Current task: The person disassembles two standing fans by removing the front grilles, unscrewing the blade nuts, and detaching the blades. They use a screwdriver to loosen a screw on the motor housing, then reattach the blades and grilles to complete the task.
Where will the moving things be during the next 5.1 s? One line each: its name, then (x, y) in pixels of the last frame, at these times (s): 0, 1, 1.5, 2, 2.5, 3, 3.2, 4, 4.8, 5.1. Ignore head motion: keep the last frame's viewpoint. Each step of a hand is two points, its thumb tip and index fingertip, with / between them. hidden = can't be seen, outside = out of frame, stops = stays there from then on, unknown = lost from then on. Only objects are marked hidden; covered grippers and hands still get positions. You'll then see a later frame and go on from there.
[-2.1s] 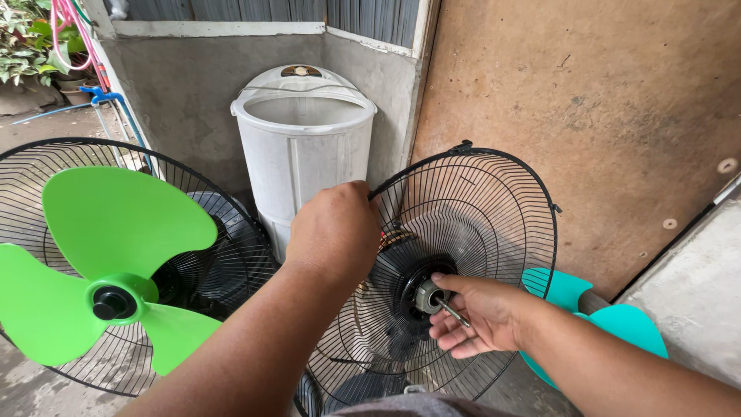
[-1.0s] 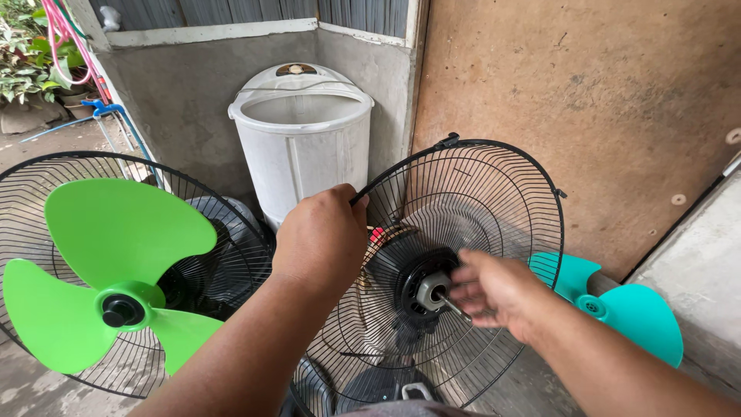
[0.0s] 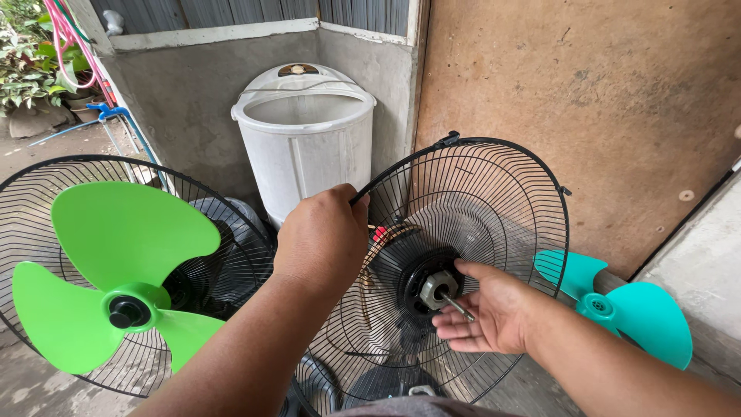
black wire fan grille: (435, 276) (432, 280) (416, 273) stops
gray hexagonal lock nut: (439, 290) (448, 292) (453, 301) (442, 284) (472, 298) (602, 325) (605, 345) (575, 333) (738, 415) outside
left hand: (362, 197)/(353, 213) (363, 200)/(352, 217) (419, 302)/(434, 291) (441, 311)/(426, 313) (462, 326)/(448, 334) (583, 323)/(554, 311) (587, 335)/(563, 335) (583, 343)/(560, 350) (607, 343)/(584, 347) (610, 349)/(588, 357)
right hand: (458, 265)/(444, 311) (434, 311)/(461, 283) (468, 305)/(461, 309) (453, 292)/(444, 286) (483, 305)/(471, 301) (609, 334)/(611, 331) (610, 349)/(611, 354) (582, 334)/(586, 340) outside (736, 402)/(738, 413)

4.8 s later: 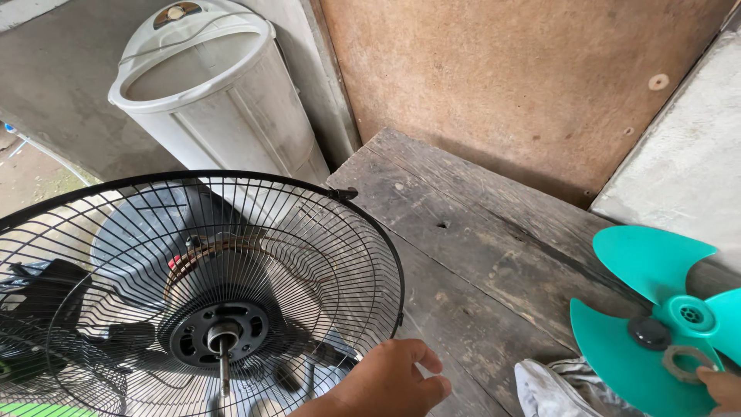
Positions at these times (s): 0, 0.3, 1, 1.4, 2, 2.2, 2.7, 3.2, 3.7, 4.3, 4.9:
black wire fan grille: (214, 313) (214, 313) (214, 313) (214, 313) (214, 313) (214, 313) (214, 313) (214, 313) (220, 338) (186, 373) (385, 318)
gray hexagonal lock nut: (688, 364) (694, 369) (651, 335) (625, 328) stops
light gray cleaning rag: (562, 390) (562, 390) (562, 390) (562, 390) outside outside outside stops
left hand: (439, 387)/(431, 378) (442, 396)/(432, 392) outside outside outside outside outside outside outside/(14, 367) outside outside
right hand: (699, 349)/(708, 362) (691, 346)/(692, 356) (675, 339)/(667, 342) (587, 353)/(627, 348) outside/(520, 414) outside outside/(449, 401) (222, 335)/(251, 313) (190, 372)/(225, 383) (173, 391)/(204, 399) outside/(557, 409)

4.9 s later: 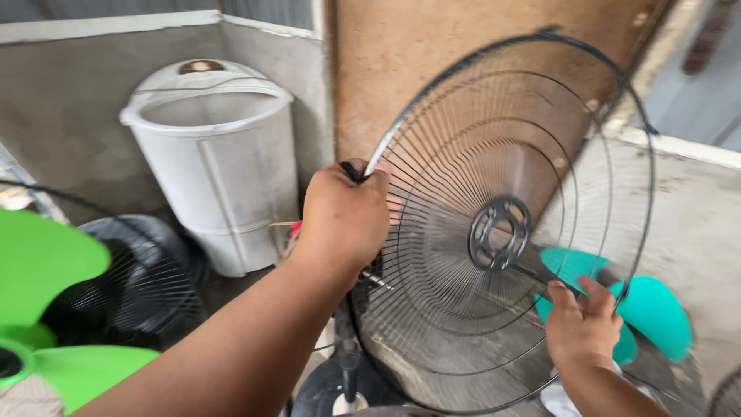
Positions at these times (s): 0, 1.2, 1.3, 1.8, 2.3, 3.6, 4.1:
black wire fan grille: (498, 232) (483, 247) (482, 250) (476, 256) (458, 254) (528, 273) (495, 259)
teal fan blade: (608, 303) (614, 293) (613, 292) (607, 296) (617, 284) (485, 253) (485, 253)
black round blade cap: (583, 320) (583, 320) (583, 320) (580, 314) (586, 296) (457, 246) (457, 246)
left hand: (387, 159)/(391, 194) (416, 249)/(420, 262) (416, 252)/(420, 264) (410, 259)/(416, 266) (402, 273)/(403, 282) (455, 286)/(449, 298) (402, 360)/(401, 374)
right hand: (553, 287)/(586, 281) (603, 329)/(606, 330) (600, 330)/(602, 328) (619, 335)/(619, 325) (621, 324)/(624, 317) (593, 327)/(605, 338) (521, 319)/(518, 324)

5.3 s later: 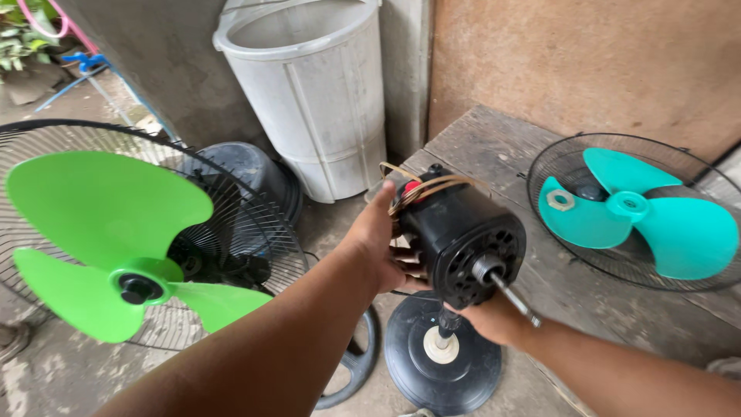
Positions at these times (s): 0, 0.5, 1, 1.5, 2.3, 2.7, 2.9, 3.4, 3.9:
black fan motor on stand: (461, 237) (582, 276) (574, 275) (574, 275) (574, 275) (578, 295) (606, 313) (583, 322) (557, 315)
tan power cord: (428, 185) (428, 185) (535, 176) (531, 16) (437, 169) stops
yellow-handled paintbrush: hidden outside outside outside outside outside outside (672, 403) outside
left hand: (391, 184)/(419, 221) (544, 205)/(540, 236) (521, 134)/(520, 150) outside (494, 176)/(488, 194) (523, 241)/(509, 256) (531, 255)/(519, 269) (511, 258)/(501, 272) (524, 259)/(508, 275)
right hand: (450, 303)/(446, 288) (510, 326)/(519, 312) (636, 321)/(637, 327) outside (673, 344)/(663, 349) (618, 407)/(618, 415) (600, 415)/outside outside outside/(701, 397)

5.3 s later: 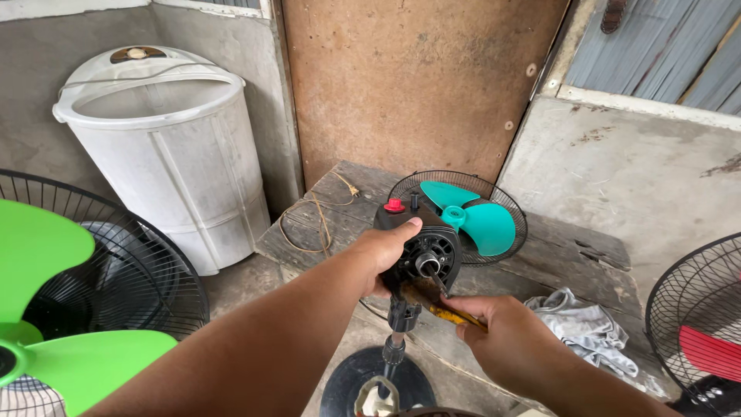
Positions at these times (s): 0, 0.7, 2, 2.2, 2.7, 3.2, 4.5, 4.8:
black fan motor on stand: (419, 246) (399, 248) (395, 256) (394, 262) (394, 262) (394, 262) (393, 246) (395, 243)
yellow-handled paintbrush: (442, 310) (453, 294) (452, 198) (455, 236) (486, 198) (492, 220) (487, 249) (473, 276)
left hand: (421, 222)/(416, 250) (397, 220)/(390, 248) (386, 232)/(364, 256) (379, 258)/(354, 181) (435, 257)/(424, 256) (378, 325)/(376, 338) (420, 288)/(428, 304) (420, 290)/(428, 305)
right hand: (463, 335)/(448, 312) (463, 311)/(453, 286) (467, 233)/(465, 196) (473, 263)/(455, 222) (426, 234)/(425, 225) (454, 251)/(459, 236) (448, 262)/(454, 253) (441, 285)/(439, 264)

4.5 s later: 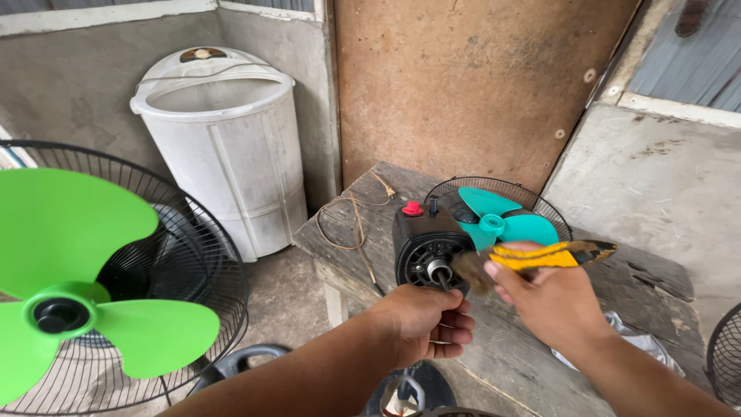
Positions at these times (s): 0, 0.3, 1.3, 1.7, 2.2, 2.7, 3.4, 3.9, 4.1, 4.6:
black fan motor on stand: (432, 249) (435, 246) (440, 260) (440, 260) (439, 257) (422, 263) (428, 258) stops
yellow-handled paintbrush: (533, 258) (517, 285) (470, 180) (488, 183) (583, 357) (545, 328) stops
standing fan with green blades: (59, 315) (59, 315) (59, 315) (59, 315) (59, 315) (59, 315) (59, 315) (79, 314) (76, 314) (79, 308)
left hand: (458, 293)/(466, 310) (459, 295)/(466, 311) (456, 312)/(455, 303) (453, 309)/(455, 300) (454, 302)/(457, 303) (446, 307)/(454, 313) (78, 357)/(57, 360) (46, 309)/(57, 305) (57, 317)/(61, 311) (27, 319)/(43, 313)
right hand: (489, 268)/(495, 260) (481, 291)/(480, 270) (442, 201)/(455, 199) (467, 206)/(477, 204) (552, 367)/(551, 375) (551, 335)/(566, 340) (306, 416)/outside (75, 344)/(73, 364) (84, 315)/(89, 342) (67, 311)/(65, 349)

